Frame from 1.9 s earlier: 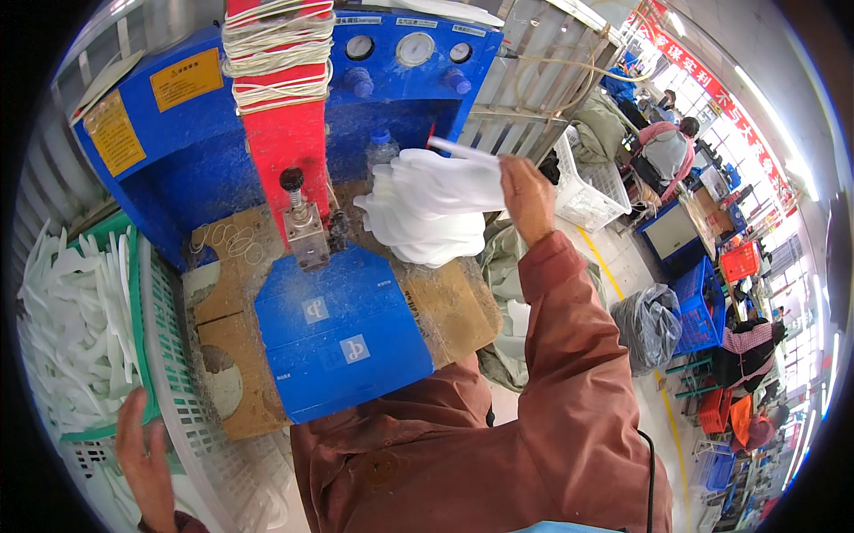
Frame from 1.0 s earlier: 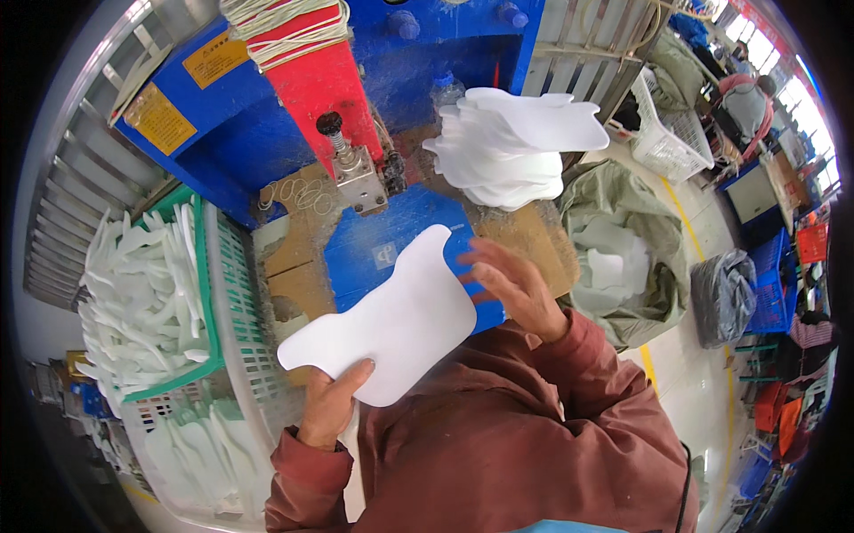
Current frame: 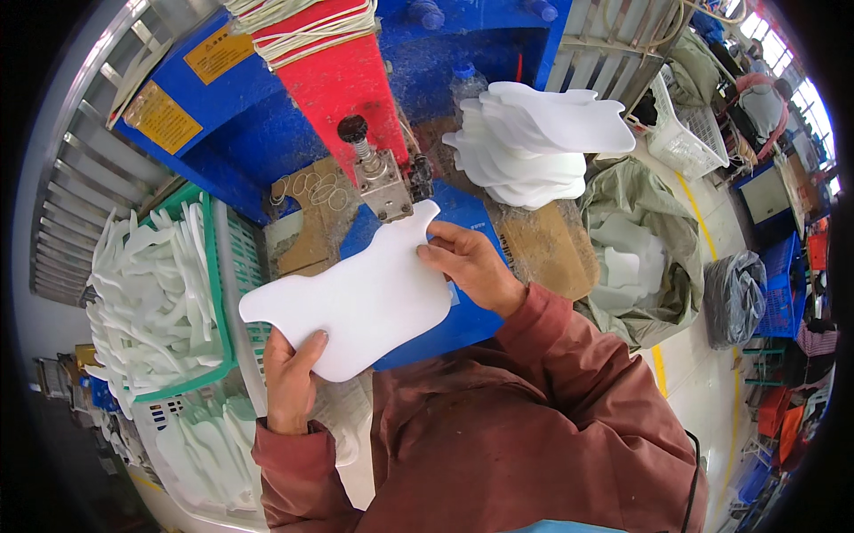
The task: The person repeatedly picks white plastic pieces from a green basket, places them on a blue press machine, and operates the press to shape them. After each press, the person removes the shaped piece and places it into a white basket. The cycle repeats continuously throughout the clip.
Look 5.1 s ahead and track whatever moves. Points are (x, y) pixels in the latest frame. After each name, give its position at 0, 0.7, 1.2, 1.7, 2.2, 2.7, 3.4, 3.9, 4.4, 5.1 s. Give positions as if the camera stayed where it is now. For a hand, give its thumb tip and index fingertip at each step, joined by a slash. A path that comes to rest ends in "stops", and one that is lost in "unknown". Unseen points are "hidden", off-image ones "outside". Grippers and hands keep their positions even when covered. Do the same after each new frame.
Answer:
white winged foam sheet: (358, 300) (417, 251) (391, 251) (435, 253) (468, 260) (495, 263) (450, 309) stops
left hand: (319, 336)/(306, 301) (369, 277)/(368, 254) (336, 274)/(337, 247) (380, 274)/(375, 242) (412, 278)/(405, 247) (437, 276)/(431, 248) (261, 340)/(260, 316) (169, 238)/(166, 216) unknown
right hand: (421, 251)/(412, 247) (486, 201)/(472, 189) (460, 196)/(447, 189) (511, 206)/(496, 194) (539, 221)/(528, 207) (561, 230)/(549, 218) (543, 266)/(540, 264) (530, 296)/(525, 280) (528, 290)/(519, 276) (469, 418)/(426, 363)

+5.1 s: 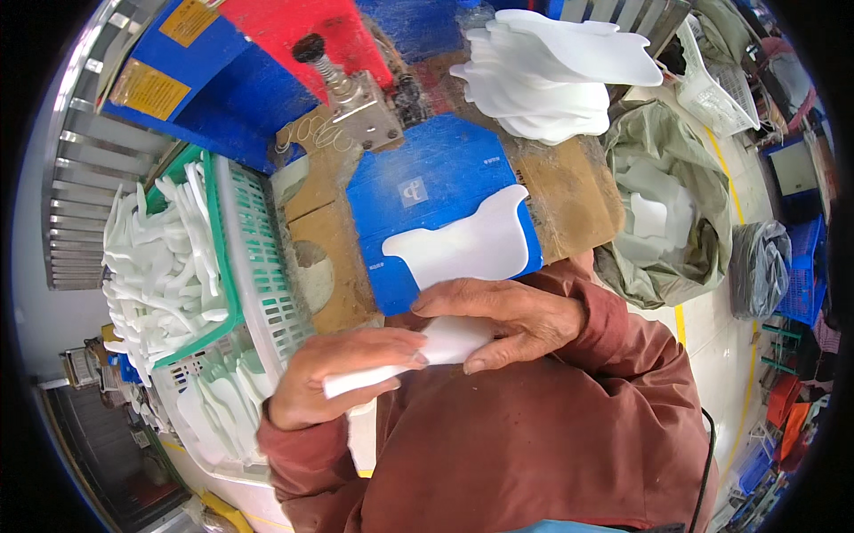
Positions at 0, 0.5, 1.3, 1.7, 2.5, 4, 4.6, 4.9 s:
narrow white foam strip: (420, 350) (476, 269) (456, 240) stops
left hand: (386, 384)/(407, 359) (390, 288)/(386, 260) (387, 259)/(384, 245) (387, 252)/(385, 244) (385, 250)/(380, 243) (465, 244)/(461, 220) (467, 242)/(465, 219) (482, 233)/(484, 214)
right hand: (472, 373)/(424, 310) (482, 306)/(461, 266) (448, 272)/(436, 241) (446, 268)/(437, 238) (447, 254)/(442, 242) (498, 205)/(494, 202) (494, 207)/(490, 198) (498, 207)/(495, 191)

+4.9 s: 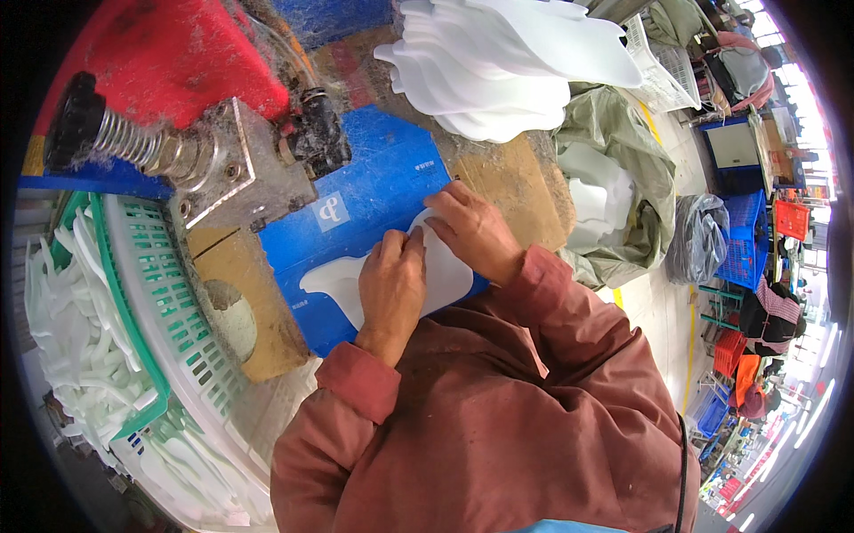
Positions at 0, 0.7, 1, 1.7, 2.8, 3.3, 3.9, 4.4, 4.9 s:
white winged foam sheet: (427, 277) (427, 277) (427, 277) (427, 277) (206, 519) (215, 455) (220, 483) (214, 488) (214, 488)
narrow white foam strip: (384, 256) (393, 253) (392, 250) (390, 248) (183, 489) (200, 452) (202, 476) stops
white winged foam sheet: (567, 43) (567, 43) (567, 43) (567, 43) (567, 43) (567, 43) (566, 4) (384, 276) (333, 298)
left hand: (416, 251)/(417, 229) (415, 255)/(417, 230) (415, 255)/(417, 230) (425, 242)/(418, 215) (219, 488)/(182, 485) (226, 466)/(208, 456) (205, 475)/(180, 454) (364, 322)/(353, 277) (275, 358)/(263, 323)
right hand: (434, 220)/(430, 203) (459, 210)/(457, 203) (457, 204)/(455, 196) (471, 187)/(470, 182) (423, 319)/(380, 281) (520, 187)/(505, 161) (596, 54)/(588, 19) (437, 352)/(411, 332) (417, 233)/(408, 187)

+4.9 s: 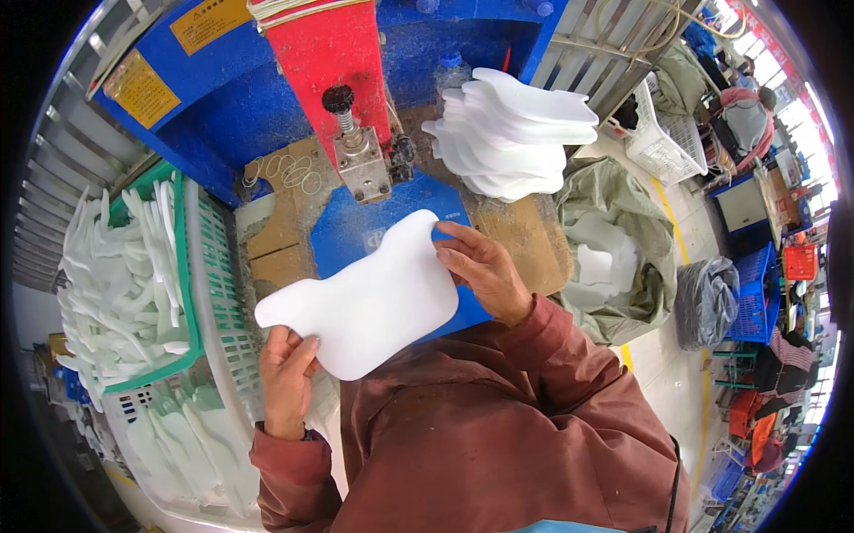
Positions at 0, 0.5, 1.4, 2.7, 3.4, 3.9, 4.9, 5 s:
white winged foam sheet: (371, 300) (331, 305) (339, 275) (384, 239) (434, 246) (469, 251) (409, 299) (409, 299)
left hand: (312, 339)/(309, 311) (274, 348)/(265, 314) (269, 306)/(266, 273) (309, 259)/(315, 233) (367, 260)/(366, 228) (401, 261)/(404, 239) (159, 272)/(150, 270) (166, 264)/(156, 263)
right hand: (443, 251)/(439, 225) (399, 261)/(391, 233) (415, 228)/(401, 205) (466, 198)/(457, 182) (517, 214)/(508, 196) (544, 227)/(535, 206) (501, 267)/(495, 255) (498, 271)/(492, 258)

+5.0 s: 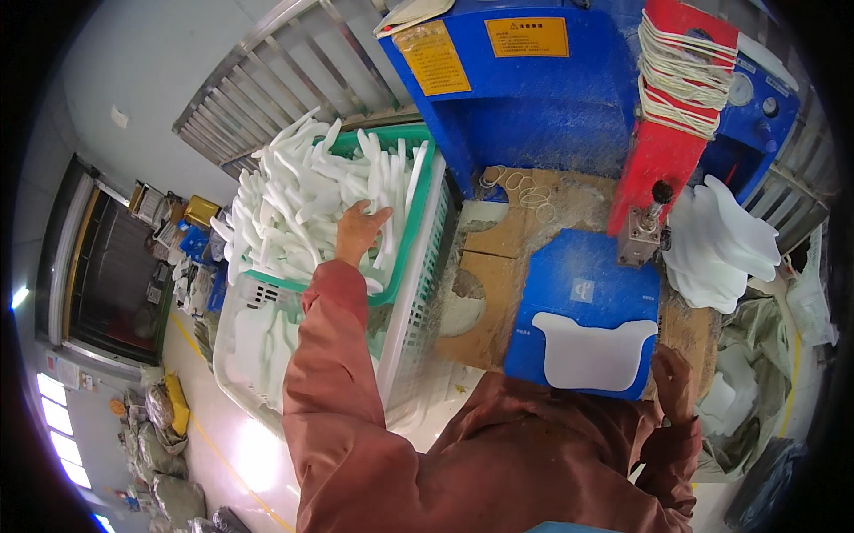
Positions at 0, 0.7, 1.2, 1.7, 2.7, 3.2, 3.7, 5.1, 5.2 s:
narrow white foam strip: hidden (489, 325) (601, 377) (594, 338) (591, 337) (590, 336) (598, 346) (591, 337) (591, 338)
left hand: (384, 212)/(369, 205) (391, 344)/(409, 324) (540, 356)/(541, 348) (533, 325)/(534, 315) (534, 320)/(532, 316) (554, 323)/(558, 312) (562, 334)/(569, 315) (609, 349)/(617, 336) (607, 351)/(616, 337)
right hand: (658, 362)/(659, 348) (570, 403)/(562, 372) (587, 407)/(586, 365) (577, 373)/(576, 337) (573, 359)/(573, 334) (569, 353)/(571, 333) (634, 348)/(632, 336) (645, 335)/(648, 323) (647, 338)/(650, 327)

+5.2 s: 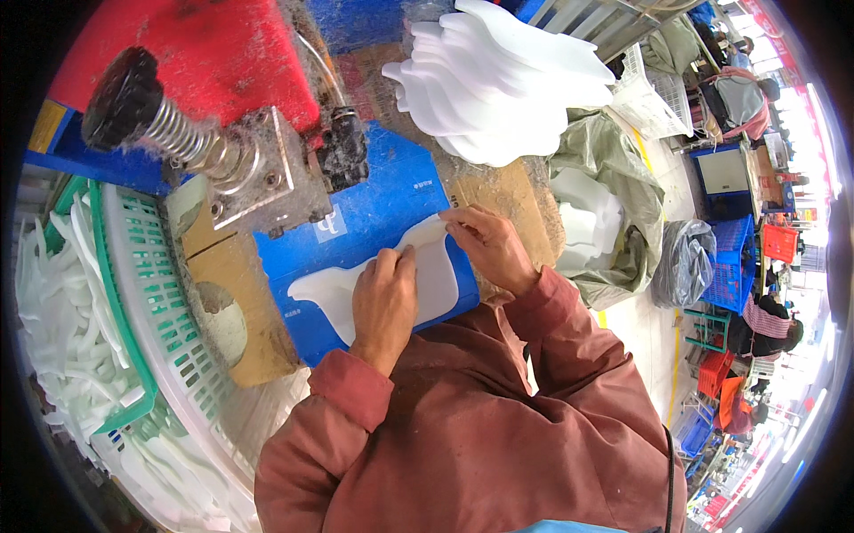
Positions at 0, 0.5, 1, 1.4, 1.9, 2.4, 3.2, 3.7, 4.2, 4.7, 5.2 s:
white winged foam sheet: (416, 282) (416, 282) (416, 282) (416, 282) (416, 282) (290, 344) (195, 442) (185, 477) (208, 516) stops
narrow white foam strip: (376, 269) (378, 268) (378, 266) (374, 266) (371, 259) (244, 438) (177, 451) (165, 492) (192, 517) stops
white winged foam sheet: (540, 43) (540, 43) (540, 43) (540, 43) (540, 43) (540, 43) (548, 51) (569, 6) (394, 292) (325, 309) (304, 327)
left hand: (406, 272)/(408, 250) (409, 273)/(409, 250) (408, 272)/(409, 250) (417, 265)/(419, 246) (410, 252)/(391, 220) (272, 421)/(247, 400) (180, 468)/(170, 460) (149, 473)/(130, 456) (374, 326)/(373, 291) (297, 358)/(288, 321) (272, 375)/(250, 333)
right hand: (450, 232)/(447, 217) (451, 225)/(450, 217) (450, 220)/(450, 213) (459, 214)/(462, 213) (458, 207)/(446, 192) (419, 351)/(376, 325) (519, 64)/(521, 41) (598, 54)/(583, 23) (435, 370)/(410, 356) (414, 289)/(422, 221) (367, 277)/(349, 236)

